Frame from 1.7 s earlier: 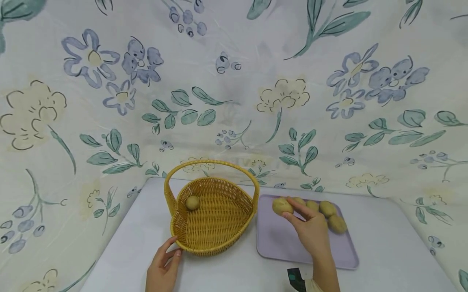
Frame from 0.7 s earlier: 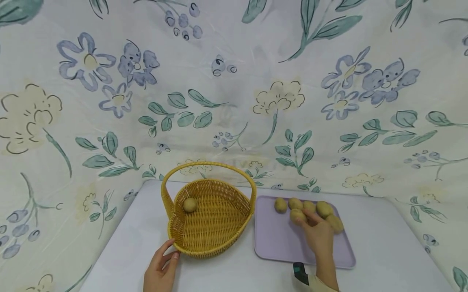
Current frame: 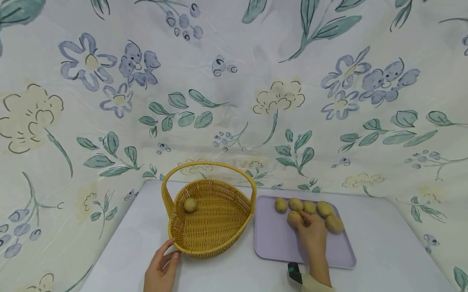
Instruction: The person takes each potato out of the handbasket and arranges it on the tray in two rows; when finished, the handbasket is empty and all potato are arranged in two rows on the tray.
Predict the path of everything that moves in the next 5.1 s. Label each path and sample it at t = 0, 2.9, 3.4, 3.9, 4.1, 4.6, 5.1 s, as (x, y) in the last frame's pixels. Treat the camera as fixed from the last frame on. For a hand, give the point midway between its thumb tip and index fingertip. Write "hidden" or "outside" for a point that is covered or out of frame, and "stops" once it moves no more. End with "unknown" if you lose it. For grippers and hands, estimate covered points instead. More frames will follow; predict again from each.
right hand: (293, 215) (221, 195) (205, 189) (193, 185) (191, 183) (188, 187) (185, 186)

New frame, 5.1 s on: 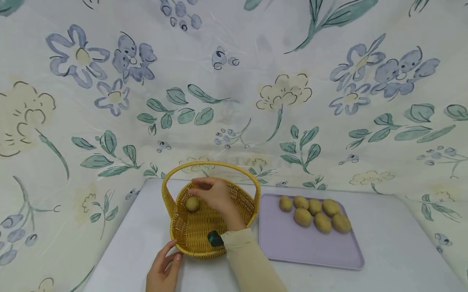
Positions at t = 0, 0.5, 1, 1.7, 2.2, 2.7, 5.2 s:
small yellow-brown potato: (192, 204) (192, 204) (191, 204) (191, 229) (192, 227) (192, 225) (203, 222)
right hand: (186, 186) (186, 190) (183, 198) (182, 209) (181, 222) (182, 226) (197, 220)

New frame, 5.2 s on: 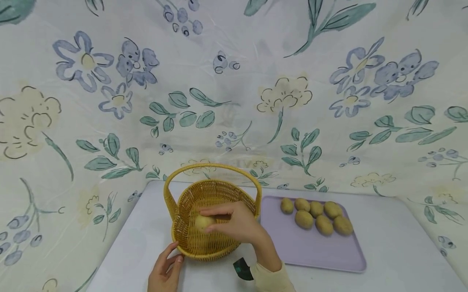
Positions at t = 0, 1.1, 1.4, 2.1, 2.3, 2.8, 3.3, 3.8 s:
small yellow-brown potato: (204, 223) (242, 226) (252, 223) (281, 217) (284, 217) (286, 218) (287, 219) hidden
right hand: (198, 222) (237, 226) (247, 224) (274, 216) (277, 215) stops

